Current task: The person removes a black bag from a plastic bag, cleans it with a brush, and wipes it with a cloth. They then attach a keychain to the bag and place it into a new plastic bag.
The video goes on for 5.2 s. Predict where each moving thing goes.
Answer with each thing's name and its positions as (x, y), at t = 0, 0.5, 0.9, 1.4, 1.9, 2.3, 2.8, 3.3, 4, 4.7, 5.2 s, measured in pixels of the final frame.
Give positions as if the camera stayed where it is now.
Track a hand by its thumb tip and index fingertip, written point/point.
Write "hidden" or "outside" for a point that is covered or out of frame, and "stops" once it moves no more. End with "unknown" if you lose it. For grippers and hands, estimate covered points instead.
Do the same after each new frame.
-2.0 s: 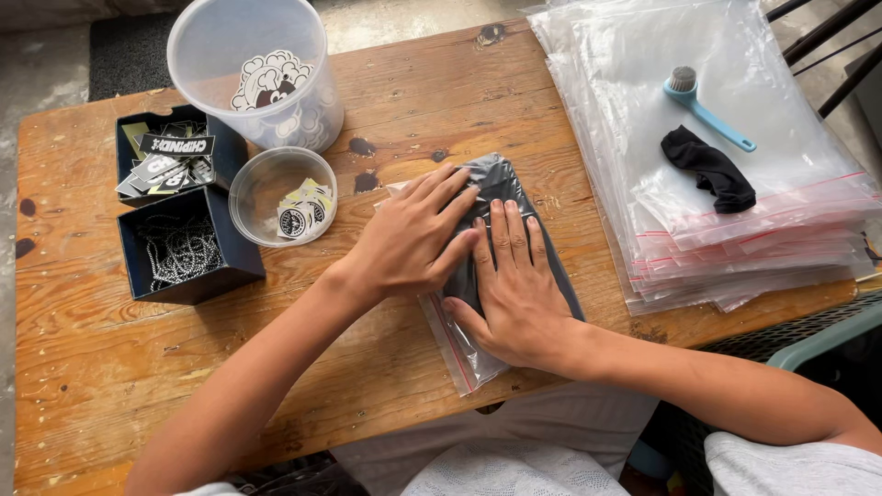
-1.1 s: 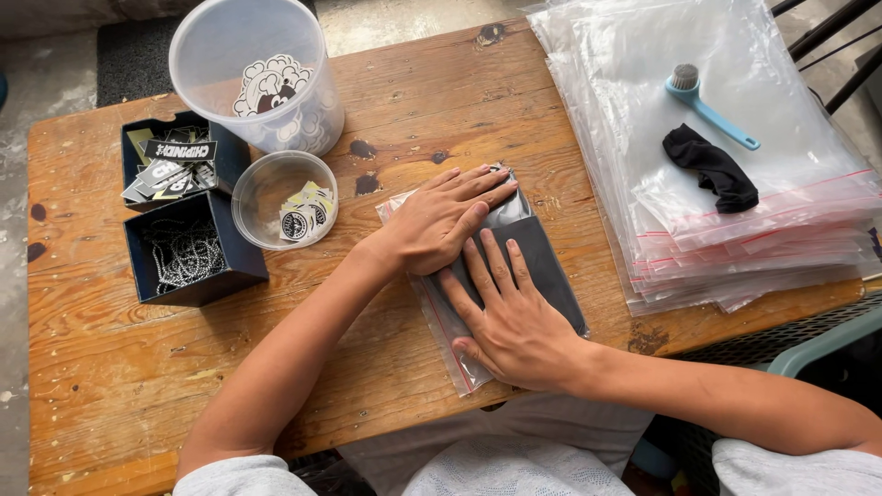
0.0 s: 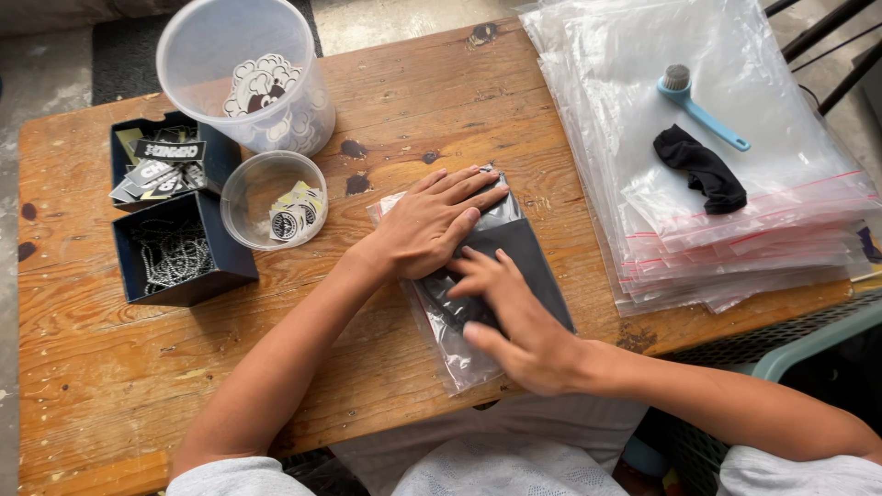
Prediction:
left hand: (473, 212)/(509, 189) (469, 218)/(508, 189) (451, 288)/(447, 284) (452, 317)/(464, 306) (453, 316)/(469, 307) (456, 317)/(470, 306) (456, 315)/(471, 304) (455, 315)/(471, 303) (454, 314)/(471, 302) (437, 278)/(399, 230) (337, 338)/(303, 322)
right hand: (466, 330)/(447, 294) (454, 337)/(452, 262) (465, 320)/(454, 259) (354, 208)/(371, 202) (381, 200)/(398, 203) (377, 204)/(398, 209) (380, 211)/(403, 212) (389, 217)/(407, 213) (396, 227)/(403, 225) (499, 286)/(494, 242) (648, 220)/(639, 210)

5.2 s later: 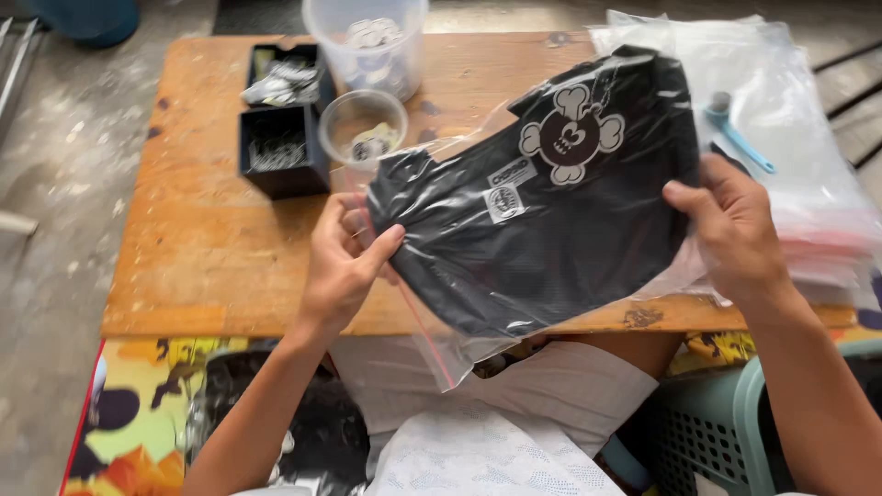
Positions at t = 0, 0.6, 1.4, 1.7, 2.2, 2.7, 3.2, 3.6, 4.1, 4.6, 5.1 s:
black bag sealed in clear plastic: (531, 207) (559, 245) hidden hidden hidden hidden hidden hidden hidden hidden hidden
black waist bag with mesh pocket and white label: hidden hidden outside outside outside outside outside (645, 216) (519, 188) (528, 191) (528, 191)
small light blue brush: (735, 135) (735, 135) (735, 135) (735, 135) (735, 135) (735, 135) (735, 135) (735, 135) (735, 135) (747, 124) (708, 93)
left hand: (400, 229)/(375, 214) (302, 207)/(127, 54) (787, 404)/(812, 386) (828, 407)/(841, 408) (855, 418)/(845, 401) outside outside (527, 99)/(518, 86) (498, 208)/(486, 169) (488, 185)/(492, 145) (473, 187)/(481, 152)

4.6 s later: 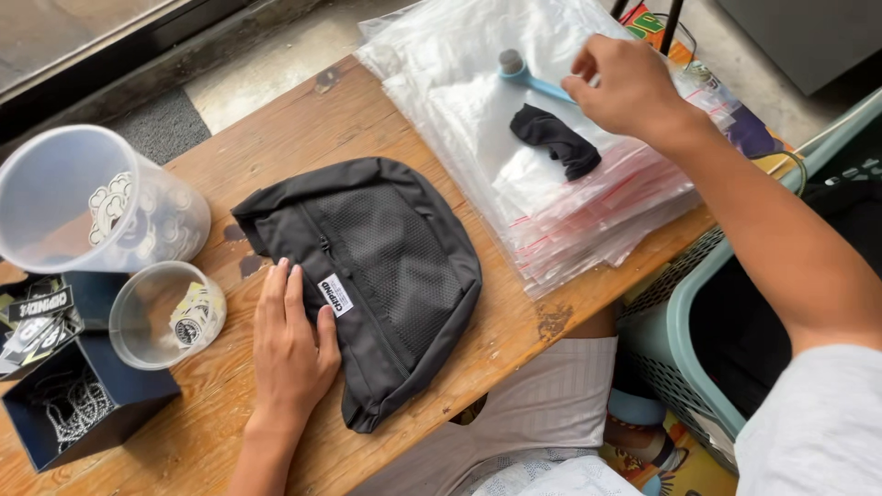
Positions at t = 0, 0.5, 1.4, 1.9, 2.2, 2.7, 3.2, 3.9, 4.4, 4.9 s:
small light blue brush: (540, 84) (490, 76) (322, 221) (416, 339) (479, 302) (440, 249) (449, 254) (427, 208) (426, 228) (481, 261)
left hand: (323, 307)/(299, 268) (313, 314)/(297, 273) (319, 322)/(288, 279) (335, 329)/(310, 285) (388, 361)/(375, 303) (392, 362)/(379, 302) (394, 364)/(381, 304) (395, 363)/(382, 304) (394, 365)/(382, 304) (398, 368)/(389, 307)
right hand: (563, 82)/(579, 77) (499, 86)/(502, 65) (313, 240)/(302, 228) (414, 348)/(413, 340) (473, 317)/(480, 320) (431, 315)/(445, 251) (466, 279)/(452, 241) (423, 252)/(432, 208) (456, 233)/(428, 209) (475, 256)/(497, 244)

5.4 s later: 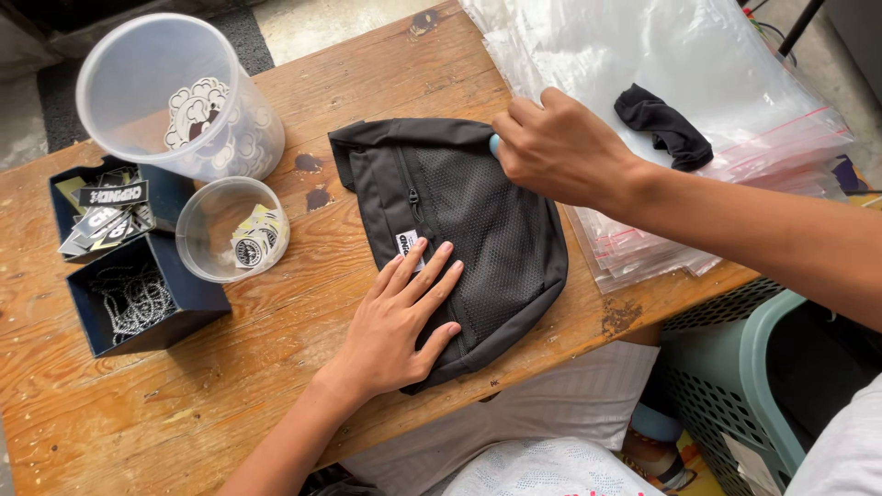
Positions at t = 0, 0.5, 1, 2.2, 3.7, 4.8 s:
small light blue brush: (500, 143) (437, 135) (383, 103) (466, 128) (590, 276) (450, 355)
left hand: (457, 326)/(463, 264) (455, 325)/(461, 263) (454, 325)/(454, 262) (454, 325)/(455, 263) (453, 324)/(460, 263) (389, 279)/(375, 239)
right hand: (524, 131)/(541, 161) (456, 135)/(459, 142) (381, 109)/(379, 100) (468, 135)/(466, 127) (596, 285)/(597, 279) (459, 358)/(449, 354)

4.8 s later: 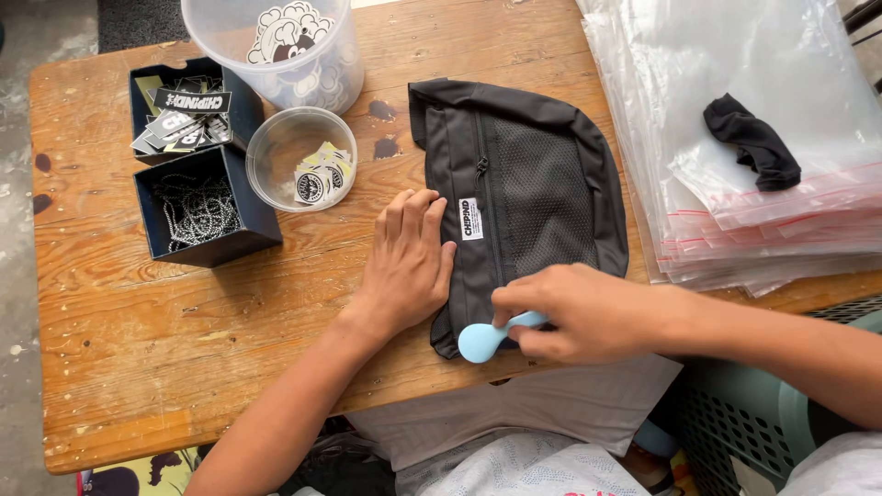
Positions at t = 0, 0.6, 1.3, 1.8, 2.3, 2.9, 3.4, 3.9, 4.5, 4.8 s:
black waist bag with mesh pocket and white label: (521, 211) (521, 211) (521, 211) (521, 211) (521, 211) (519, 215) (534, 198) (521, 202) (507, 215) (507, 215)
small light blue brush: (506, 329) (468, 83) (529, 359) (508, 309) (471, 141) (442, 229) (461, 174) (598, 131) (517, 189) (526, 75)
left hand: (451, 245)/(445, 202) (453, 250)/(447, 210) (452, 244)/(445, 209) (452, 245)/(447, 209) (451, 247)/(447, 209) (397, 215)/(406, 207) (379, 241)/(387, 224) (442, 238)/(445, 204) (447, 233)/(429, 172) (448, 238)/(431, 175)
right hand: (516, 334)/(504, 329) (484, 91)/(481, 85) (534, 364)/(528, 357) (523, 315)/(510, 308) (475, 149)/(467, 130) (437, 257)/(469, 228) (483, 209)/(488, 185) (586, 182)/(601, 172) (525, 197)/(517, 183) (529, 89)/(532, 72)

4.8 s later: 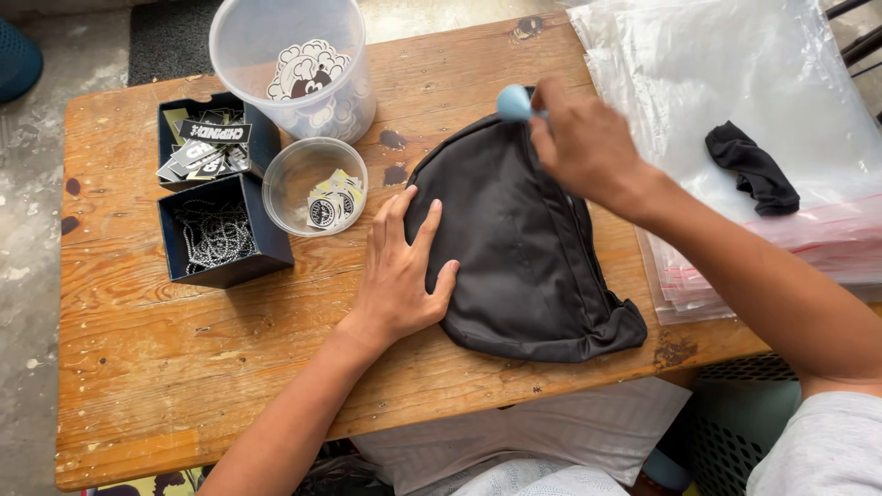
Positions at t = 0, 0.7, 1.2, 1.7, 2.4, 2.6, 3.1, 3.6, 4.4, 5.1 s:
small light blue brush: (531, 109) (482, 137) (448, 214) (509, 299) (580, 328) (615, 334) (607, 226) (560, 215) (588, 224) (547, 229)
left hand: (454, 264)/(438, 203) (410, 257)/(397, 200) (400, 238)/(392, 195) (453, 259)/(463, 212) (504, 311)/(504, 257) (506, 324)/(510, 259) (505, 328)/(511, 262) (504, 327)/(511, 263) (496, 315)/(503, 244) (494, 323)/(505, 247)
right hand: (533, 123)/(536, 107) (485, 139)/(492, 135) (452, 226)/(449, 214) (524, 298)/(503, 290) (584, 333)/(581, 329) (627, 344)/(621, 336) (631, 233)/(621, 225) (576, 214)/(564, 204) (598, 239)/(585, 225) (562, 236)/(551, 220)

